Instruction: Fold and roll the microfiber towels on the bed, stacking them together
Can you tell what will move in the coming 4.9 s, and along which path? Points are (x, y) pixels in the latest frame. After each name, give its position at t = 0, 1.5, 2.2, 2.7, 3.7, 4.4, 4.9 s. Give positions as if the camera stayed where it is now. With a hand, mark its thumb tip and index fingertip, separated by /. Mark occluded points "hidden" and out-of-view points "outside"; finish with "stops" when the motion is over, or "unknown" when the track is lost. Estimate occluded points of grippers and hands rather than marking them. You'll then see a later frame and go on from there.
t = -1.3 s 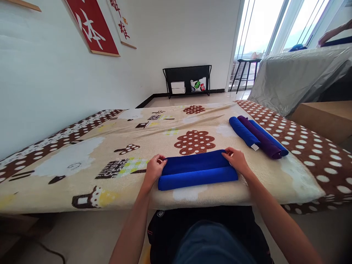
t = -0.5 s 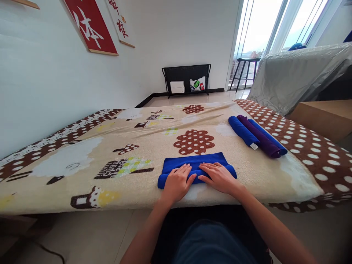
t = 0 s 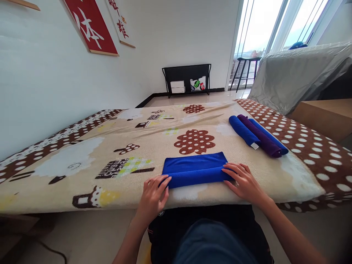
royal blue microfiber towel: (196, 172) (196, 171) (196, 171) (196, 171) (196, 170) (209, 144) (196, 151)
left hand: (166, 188)/(172, 177) (191, 180)/(194, 167) (164, 181)/(172, 170) (184, 177)/(190, 166) (175, 181)/(176, 167) (189, 173)/(187, 163) (204, 183)/(201, 179)
right hand: (227, 180)/(222, 170) (207, 177)/(200, 165) (228, 173)/(222, 165) (212, 174)/(204, 164) (220, 175)/(215, 161) (223, 132)/(218, 123) (185, 131)/(192, 124)

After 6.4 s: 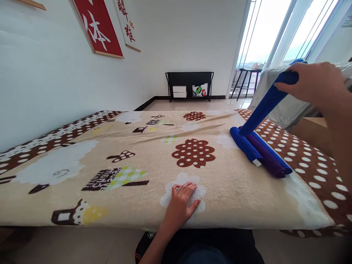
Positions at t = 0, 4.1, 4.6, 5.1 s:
royal blue microfiber towel: (267, 104) (257, 141) stops

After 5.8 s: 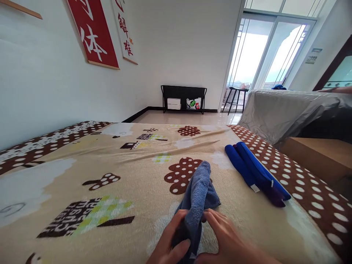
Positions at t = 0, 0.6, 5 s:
gray-blue towel with lettering: (197, 205) (200, 214) (171, 204)
left hand: (187, 242)/(190, 215) (187, 226)/(183, 227) (55, 174)/(55, 168)
right hand: outside/(198, 226) (220, 228)/(217, 228) (261, 164)/(261, 156)

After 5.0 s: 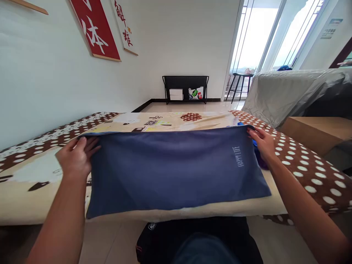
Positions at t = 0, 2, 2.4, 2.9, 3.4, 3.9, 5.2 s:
gray-blue towel with lettering: (176, 170) (177, 169) (177, 171) (177, 172) (177, 174) (178, 173) (178, 177)
right hand: (250, 132)/(251, 127) (265, 183)/(271, 190) (265, 184)/(268, 184) (215, 199)/(205, 193) (217, 203)/(210, 204) (202, 156)/(202, 148) (214, 140)/(214, 140)

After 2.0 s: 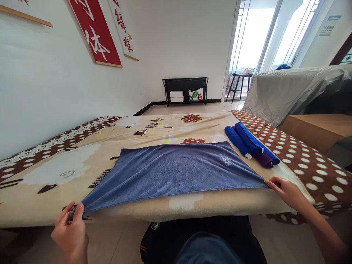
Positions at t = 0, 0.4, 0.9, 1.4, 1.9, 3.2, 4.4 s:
gray-blue towel with lettering: (179, 170) (179, 172) (178, 172) (179, 175) stops
right hand: (265, 182)/(272, 189) (265, 182)/(269, 182) (216, 197)/(206, 192) (217, 202)/(211, 203) (202, 156)/(202, 148) (214, 141)/(214, 140) (219, 147)/(222, 143)

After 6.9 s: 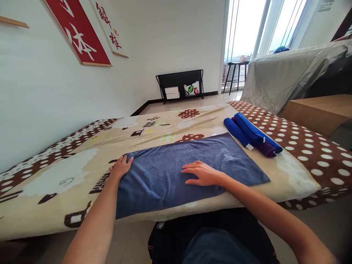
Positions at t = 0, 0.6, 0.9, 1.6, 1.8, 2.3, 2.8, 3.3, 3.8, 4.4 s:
left hand: (133, 157)/(127, 156) (116, 183)/(113, 177) (101, 204)/(96, 196) (89, 214)/(74, 216) (115, 190)/(105, 182) (133, 180)/(125, 174) (139, 156)/(133, 154) (168, 150)/(164, 145) (163, 151)/(162, 147) (179, 151)/(178, 145)
right hand: (187, 185)/(181, 174) (247, 176)/(244, 164) (268, 176)/(271, 172) (272, 172)/(272, 171) (248, 165)/(248, 160) (233, 160)/(236, 153) (215, 143)/(219, 138) (190, 147)/(194, 140) (206, 143)/(206, 139) (191, 169)/(190, 159)

